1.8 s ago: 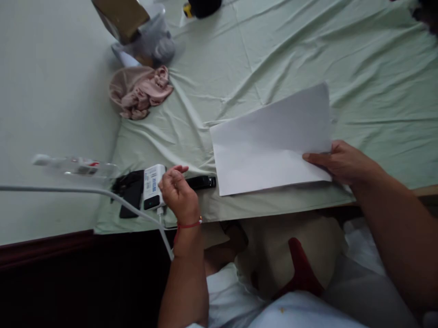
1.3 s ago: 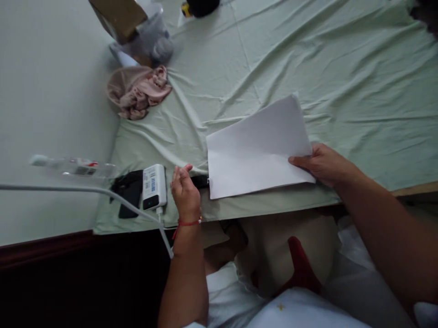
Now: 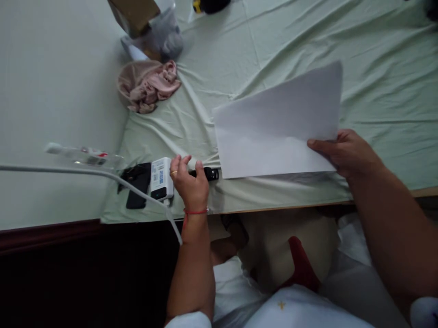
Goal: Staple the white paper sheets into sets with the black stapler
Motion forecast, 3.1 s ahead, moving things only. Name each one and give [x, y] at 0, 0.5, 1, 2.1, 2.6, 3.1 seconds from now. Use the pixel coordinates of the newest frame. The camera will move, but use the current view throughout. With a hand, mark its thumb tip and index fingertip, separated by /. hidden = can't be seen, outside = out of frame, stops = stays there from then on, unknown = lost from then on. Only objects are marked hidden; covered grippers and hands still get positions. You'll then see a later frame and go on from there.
stack of white paper sheets: [279, 130] [283, 136] [296, 125] [287, 129] [279, 126] [272, 138]
black stapler: [207, 174] [196, 176] stops
left hand: [197, 161]/[193, 156] [237, 166]/[235, 163] [244, 159]/[233, 173] [239, 160]/[230, 169] [234, 157]/[229, 159] [229, 161]/[227, 162]
right hand: [304, 145]/[309, 143] [324, 142]/[330, 142] [337, 128]/[338, 127] [328, 129]/[329, 125] [317, 125]/[319, 125] [311, 131]/[310, 138]

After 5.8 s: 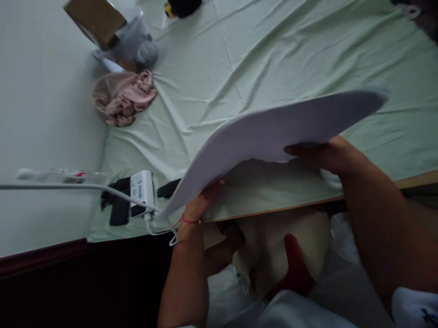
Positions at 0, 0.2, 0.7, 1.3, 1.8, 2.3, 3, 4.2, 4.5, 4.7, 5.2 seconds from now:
stack of white paper sheets: [264, 135] [249, 128] [260, 120] [238, 137] [231, 139] [229, 141] [237, 121] [229, 144] [230, 145] [227, 139] [245, 115]
black stapler: [169, 190] [169, 190] [169, 190] [169, 190] [169, 190] [169, 190] [169, 190] [182, 185] [181, 188] [183, 185] [171, 189]
left hand: [221, 181]/[214, 183] [206, 172]/[204, 165] [224, 175]/[225, 177] [226, 182]/[220, 182] [217, 184]/[211, 186] [211, 185]/[207, 187] [191, 180]/[190, 181] [178, 183]/[182, 173] [185, 185]/[188, 174] [179, 183]/[182, 172] [162, 184]/[185, 173]
right hand: [284, 149]/[288, 139] [288, 142]/[293, 146] [291, 133]/[298, 133] [293, 120]/[317, 140] [281, 139]/[288, 144] [275, 153]/[287, 162] [273, 143]/[287, 146] [261, 155]/[267, 157] [258, 154]/[266, 158] [258, 150]/[266, 157] [290, 133]/[304, 135]

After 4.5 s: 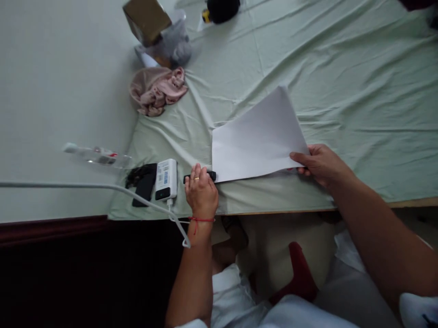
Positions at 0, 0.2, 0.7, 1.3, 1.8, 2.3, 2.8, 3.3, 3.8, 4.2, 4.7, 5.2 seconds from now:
stack of white paper sheets: [259, 143] [257, 137] [286, 116] [277, 147] [290, 138] [294, 125] [283, 136] [296, 120] [299, 116] [292, 121] [285, 104] [288, 117]
left hand: [208, 175]/[210, 166] [203, 173]/[206, 164] [201, 169]/[217, 163] [248, 168]/[246, 169] [252, 167]/[245, 163] [251, 166]/[241, 169] [239, 162]/[229, 171] [246, 163]/[238, 170] [246, 161]/[239, 172] [221, 156]/[238, 160] [232, 157]/[225, 155] [243, 161]/[228, 148]
right hand: [284, 155]/[293, 159] [286, 151]/[294, 157] [323, 138]/[336, 142] [324, 143]/[327, 141] [333, 136]/[333, 133] [336, 130]/[339, 127] [329, 136]/[330, 132] [336, 130]/[340, 127] [336, 129]/[341, 124] [330, 131]/[336, 128] [339, 131]/[342, 121] [335, 138]/[355, 117]

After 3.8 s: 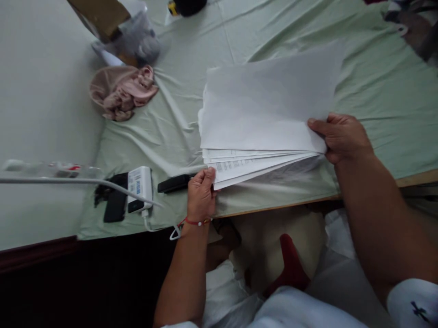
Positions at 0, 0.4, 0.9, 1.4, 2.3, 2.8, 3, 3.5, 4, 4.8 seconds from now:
stack of white paper sheets: [267, 114] [261, 119] [249, 103] [253, 116] [264, 133] [260, 131] [252, 130] [253, 126] [243, 129] [246, 127]
left hand: [218, 165]/[215, 176] [191, 161]/[213, 163] [202, 161]/[198, 159] [213, 165]/[199, 153] [222, 174]/[211, 168] [221, 164]/[211, 157] [207, 157]/[204, 152] [214, 158]/[209, 153] [214, 162]/[212, 155] [220, 174]/[227, 186]
right hand: [305, 124]/[308, 119] [300, 126]/[303, 123] [303, 127]/[306, 116] [301, 134]/[316, 112] [295, 147]/[308, 136] [290, 148]/[295, 134] [289, 144]/[296, 135] [288, 140]/[299, 136] [290, 126]/[298, 140] [286, 139]/[293, 146]

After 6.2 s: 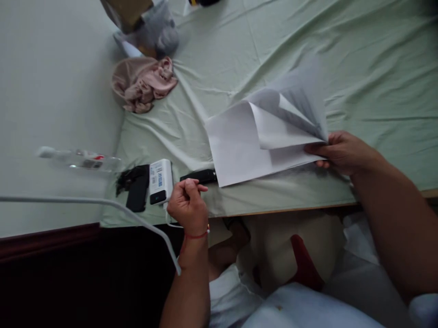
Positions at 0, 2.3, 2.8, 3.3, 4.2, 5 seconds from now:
stack of white paper sheets: [268, 135] [259, 140] [259, 142] [260, 145] [280, 124] [289, 95]
left hand: [188, 179]/[197, 183] [149, 191]/[115, 189] [149, 184]/[123, 182] unknown
right hand: [300, 151]/[311, 152] [292, 155]/[297, 159] [292, 155]/[296, 160] [300, 154]/[307, 162] [315, 139]/[315, 135] unknown

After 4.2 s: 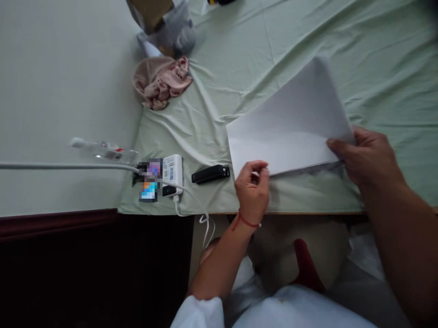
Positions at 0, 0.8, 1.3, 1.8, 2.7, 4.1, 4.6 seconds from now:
stack of white paper sheets: [291, 126] [302, 97] [285, 126] [282, 139] [300, 127] [310, 132] [295, 88]
left hand: [266, 167]/[270, 167] [240, 147]/[241, 153] [216, 156]/[234, 155] [247, 161]/[242, 160] [244, 153]/[236, 170] [245, 147]/[252, 152] [248, 154]/[235, 156]

